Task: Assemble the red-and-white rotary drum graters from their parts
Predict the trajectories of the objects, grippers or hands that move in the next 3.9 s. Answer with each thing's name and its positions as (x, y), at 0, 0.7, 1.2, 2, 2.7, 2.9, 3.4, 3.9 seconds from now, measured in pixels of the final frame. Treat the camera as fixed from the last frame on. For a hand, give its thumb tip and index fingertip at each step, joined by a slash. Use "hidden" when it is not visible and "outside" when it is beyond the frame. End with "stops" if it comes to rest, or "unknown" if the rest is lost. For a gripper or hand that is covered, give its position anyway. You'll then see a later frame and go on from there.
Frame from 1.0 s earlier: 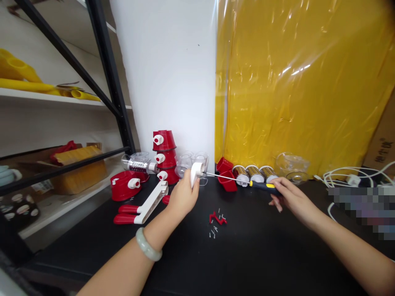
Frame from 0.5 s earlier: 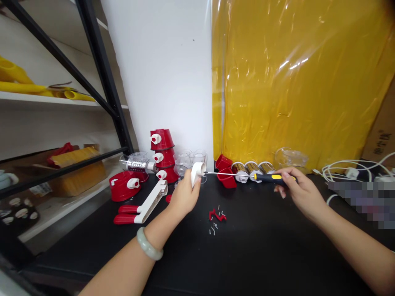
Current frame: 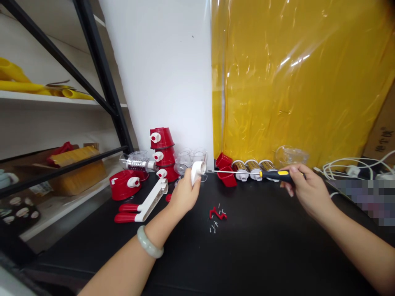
black and yellow screwdriver: (262, 174) (258, 175) (254, 175) (252, 176) (253, 177) (257, 176) stops
right hand: (289, 167)/(283, 173) (285, 169)/(280, 173) (281, 175)/(280, 169) (280, 171)/(279, 172) (275, 176)/(275, 171) (280, 170)/(280, 174) (283, 169)/(282, 174) (281, 173)/(280, 170)

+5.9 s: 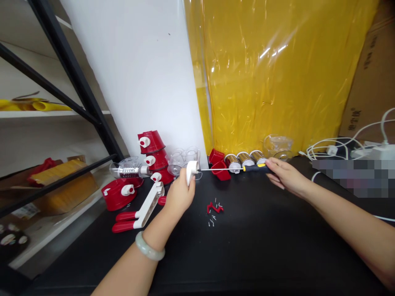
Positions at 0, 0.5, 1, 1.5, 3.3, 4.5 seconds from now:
right hand: (264, 161)/(268, 170) (269, 157)/(267, 161) stops

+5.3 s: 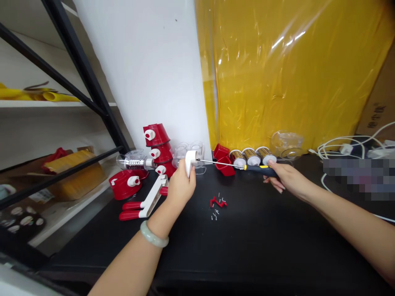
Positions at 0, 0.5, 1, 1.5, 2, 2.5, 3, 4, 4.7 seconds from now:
white crank handle with red knob: (189, 164) (191, 166) (191, 167) (191, 167) (191, 166) (190, 166) (190, 166) (188, 165) (197, 170)
black and yellow screwdriver: (245, 167) (255, 159) (251, 163) (248, 162) (248, 165) (247, 166) (246, 167) (246, 167) (263, 170)
left hand: (192, 169)/(189, 164) (197, 170)/(193, 169) (197, 171)/(194, 169) (196, 171)/(193, 169) (195, 170)/(191, 166) (194, 170)/(191, 166) (194, 170)/(191, 166) (193, 169)/(190, 166) (201, 174)/(197, 171)
right hand: (268, 159)/(270, 179) (281, 151)/(279, 163) (279, 156)/(276, 166) (275, 159)/(270, 158) (272, 155)/(271, 168) (270, 157)/(274, 176) (267, 160)/(268, 175) (266, 161)/(268, 176) (278, 155)/(288, 164)

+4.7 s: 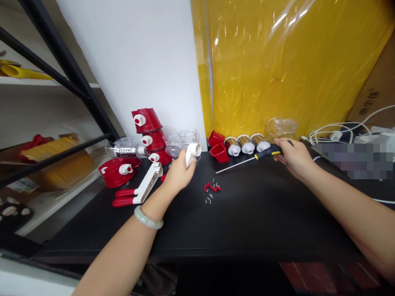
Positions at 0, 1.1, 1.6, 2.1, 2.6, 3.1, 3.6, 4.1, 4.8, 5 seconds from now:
white crank handle with red knob: (190, 156) (198, 164) (196, 162) (193, 162) (191, 162) (188, 159) (188, 161) (180, 158) (186, 159) (191, 160)
black and yellow screwdriver: (256, 156) (260, 152) (261, 151) (260, 152) (259, 148) (250, 146) (238, 126) (206, 152) (214, 141) (210, 148)
left hand: (194, 161)/(191, 158) (213, 174)/(203, 159) (210, 169)/(202, 156) (208, 168)/(202, 157) (208, 165)/(200, 157) (206, 162)/(196, 150) (205, 164)/(199, 150) (196, 156)/(189, 146) (197, 155)/(190, 153) (200, 160)/(194, 153)
right hand: (272, 141)/(280, 149) (280, 135)/(288, 148) (282, 134)/(290, 148) (282, 134)/(289, 149) (281, 134)/(283, 145) (272, 140)/(267, 143) (221, 136)/(222, 135) (198, 155)/(199, 155) (203, 144)/(204, 145) (199, 150)/(201, 150)

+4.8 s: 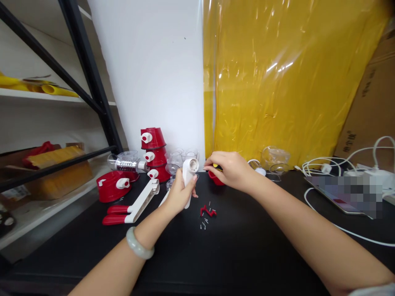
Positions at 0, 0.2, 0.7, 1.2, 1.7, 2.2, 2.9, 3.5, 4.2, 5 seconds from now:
white crank handle with red knob: (188, 180) (192, 181) (192, 183) (190, 181) (189, 183) (189, 183) (195, 186) (187, 188) (191, 201) (193, 203)
black and yellow screwdriver: (215, 166) (211, 173) (210, 175) (208, 179) (207, 179) (209, 175) (213, 165) (264, 163) (260, 175) (258, 175)
left hand: (198, 177)/(191, 174) (201, 182)/(195, 174) (201, 184)/(196, 177) (199, 184)/(193, 174) (198, 186)/(193, 176) (198, 186)/(193, 177) (204, 185)/(200, 177) (198, 179)/(198, 180) (205, 198)/(203, 193) (205, 200)/(202, 196)
right hand: (205, 168)/(206, 168) (201, 173)/(203, 173) (198, 178)/(201, 176) (196, 180)/(199, 178) (194, 183)/(200, 180) (195, 180)/(203, 179) (200, 166)/(207, 171) (311, 136)/(314, 136) (294, 165)/(298, 165) (292, 165)/(296, 165)

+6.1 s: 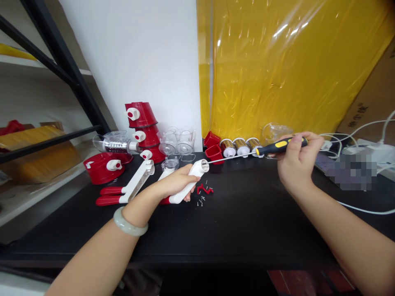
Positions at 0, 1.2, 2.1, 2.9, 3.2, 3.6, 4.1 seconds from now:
black and yellow screwdriver: (257, 151) (242, 149) (241, 154) (248, 153) (247, 154) (247, 154) (242, 154)
left hand: (200, 180)/(198, 176) (193, 176)/(192, 172) stops
right hand: (296, 137)/(300, 138) (264, 145)/(269, 136) (263, 145)/(260, 145) (285, 136)/(270, 147) (284, 136)/(270, 147) (282, 141)/(269, 147) (274, 144)/(269, 141)

